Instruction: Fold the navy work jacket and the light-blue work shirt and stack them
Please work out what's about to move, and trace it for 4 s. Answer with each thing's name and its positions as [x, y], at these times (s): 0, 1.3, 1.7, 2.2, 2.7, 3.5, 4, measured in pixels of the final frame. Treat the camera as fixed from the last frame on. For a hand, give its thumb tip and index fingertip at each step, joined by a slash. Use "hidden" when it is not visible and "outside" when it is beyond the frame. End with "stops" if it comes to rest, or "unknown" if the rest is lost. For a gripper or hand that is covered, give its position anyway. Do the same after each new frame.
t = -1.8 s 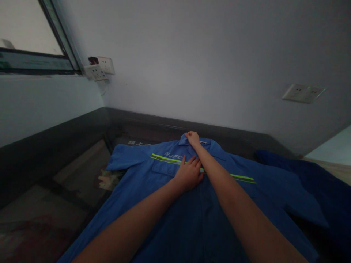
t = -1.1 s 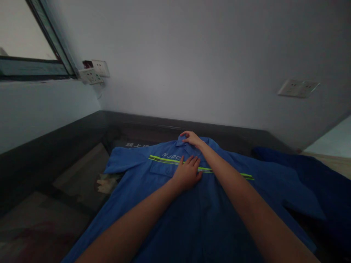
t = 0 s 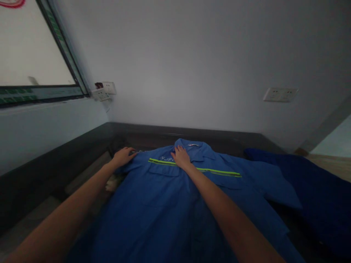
light-blue work shirt: [184, 199] [186, 198] [186, 198] [186, 198] [190, 203] [189, 206] [187, 208]
left hand: [136, 153]/[135, 152] [171, 168]/[173, 162] [195, 184]/[196, 172] [195, 184]/[192, 169] [194, 183]/[194, 170] [266, 214]/[268, 200] [265, 213]/[268, 200]
right hand: [171, 153]/[175, 147] [197, 153]/[197, 146] [229, 173]/[230, 165] [225, 181]/[224, 169] [300, 247]/[298, 251] unknown

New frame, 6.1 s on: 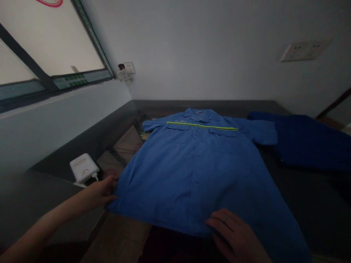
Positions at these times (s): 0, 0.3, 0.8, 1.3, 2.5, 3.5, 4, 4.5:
light-blue work shirt: [196, 152] [195, 151] [196, 151] [197, 151] [196, 150] [196, 144] stops
left hand: [117, 193]/[121, 183] [162, 213]/[166, 203] [187, 224]/[200, 218] [190, 223]/[197, 222] [195, 196]/[207, 180] [193, 123]/[196, 123] [196, 124]/[196, 124] [197, 125]/[197, 124]
right hand: [217, 227]/[205, 223] [220, 218]/[213, 216] [211, 217]/[203, 210] [235, 212]/[225, 204] [232, 189]/[222, 187] [197, 125]/[200, 122] [202, 125]/[202, 124] [203, 122]/[201, 121]

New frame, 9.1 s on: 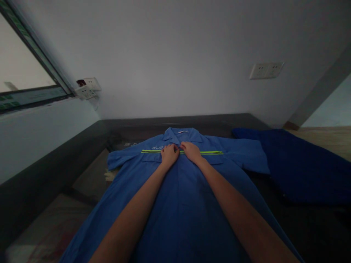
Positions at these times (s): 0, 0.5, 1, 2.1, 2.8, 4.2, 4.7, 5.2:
light-blue work shirt: [181, 178] [181, 178] [181, 178] [182, 178] [182, 179] [184, 185] stops
left hand: [178, 149]/[177, 150] [180, 150]/[178, 148] [180, 151]/[179, 148] [178, 150]/[177, 147] [178, 149]/[177, 145] [174, 171]/[178, 167] [180, 169]/[179, 169] [182, 171]/[180, 171]
right hand: [181, 146]/[181, 148] [182, 145]/[182, 148] [182, 145]/[182, 149] [183, 146]/[186, 148] [198, 150]/[202, 144] [187, 171]/[183, 168] [190, 169]/[186, 165] [185, 169]/[185, 166]

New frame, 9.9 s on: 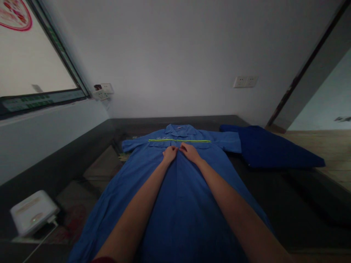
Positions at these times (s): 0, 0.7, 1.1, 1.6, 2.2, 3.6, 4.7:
left hand: [177, 148]/[177, 153] [179, 151]/[177, 153] [179, 152]/[177, 154] [178, 150]/[178, 152] [178, 150]/[177, 145] [179, 154]/[179, 151] [179, 164]/[182, 162]
right hand: [179, 149]/[180, 150] [180, 148]/[180, 149] [180, 148]/[181, 149] [181, 148]/[180, 150] [182, 153]/[180, 150] [222, 152]/[228, 155] [192, 166]/[194, 166]

